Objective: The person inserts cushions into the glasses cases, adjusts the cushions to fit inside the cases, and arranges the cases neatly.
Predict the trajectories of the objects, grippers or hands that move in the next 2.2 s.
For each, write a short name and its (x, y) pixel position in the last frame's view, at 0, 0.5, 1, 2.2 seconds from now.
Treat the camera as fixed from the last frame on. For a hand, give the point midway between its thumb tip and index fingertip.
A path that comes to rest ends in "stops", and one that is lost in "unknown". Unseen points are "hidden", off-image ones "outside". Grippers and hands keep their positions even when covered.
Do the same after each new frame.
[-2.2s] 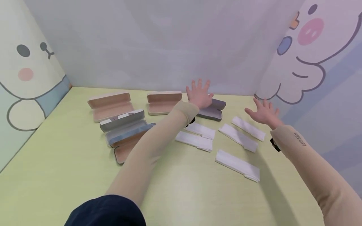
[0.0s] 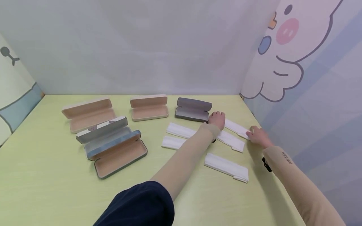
white folded cushion: (236, 129) (237, 128) (237, 129) (231, 112)
left hand: (224, 117) (225, 120) (226, 120) (218, 102)
right hand: (252, 130) (250, 133) (251, 134) (248, 113)

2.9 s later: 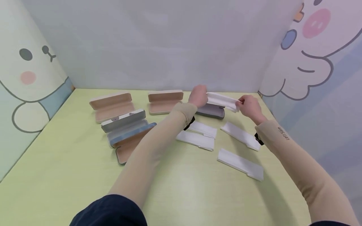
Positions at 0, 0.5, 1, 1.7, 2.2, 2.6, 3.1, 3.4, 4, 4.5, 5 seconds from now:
white folded cushion: (222, 101) (212, 104) (209, 109) (208, 110) (208, 111) (208, 111) (209, 112) (209, 112) (209, 112) (209, 112) hidden
left hand: (205, 95) (196, 100) (194, 102) (194, 104) (195, 104) (193, 103) (195, 96) (196, 94) (196, 96) (195, 103) (194, 106)
right hand: (240, 103) (228, 105) (225, 109) (223, 110) (224, 110) (225, 110) (229, 107) (226, 104) (226, 104) (223, 109) (224, 114)

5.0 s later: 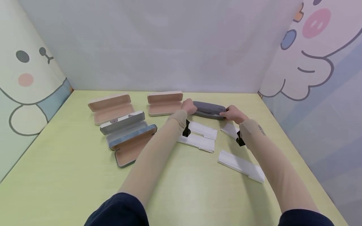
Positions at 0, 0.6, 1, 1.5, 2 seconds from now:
dark gray glasses case: (209, 110) (210, 110) (221, 108) (235, 110) (240, 112)
left hand: (194, 107) (195, 109) (207, 107) (222, 110) (228, 110)
right hand: (224, 115) (225, 115) (237, 112) (252, 115) (258, 116)

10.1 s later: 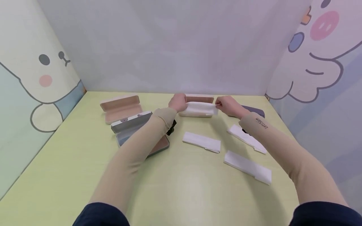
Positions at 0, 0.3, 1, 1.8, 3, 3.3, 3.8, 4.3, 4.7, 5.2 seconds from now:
left hand: (186, 103) (184, 102) (184, 104) (184, 106) (181, 96) (181, 96) (182, 98) (181, 102) (182, 104) (181, 107)
right hand: (217, 106) (214, 105) (210, 106) (209, 108) (210, 101) (209, 105) (210, 101) (210, 102) (208, 106) (210, 109)

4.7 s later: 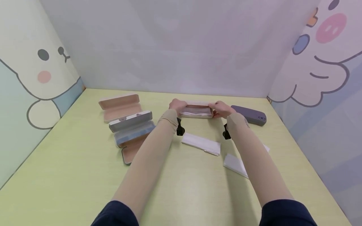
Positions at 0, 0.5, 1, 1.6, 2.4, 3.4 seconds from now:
pale pink glasses case with lettering: (197, 110) (197, 110) (197, 110) (197, 110) (203, 105) (204, 103)
left hand: (183, 105) (182, 107) (181, 109) (182, 110) (187, 105) (189, 102)
right hand: (209, 107) (211, 110) (210, 113) (212, 114) (217, 108) (218, 106)

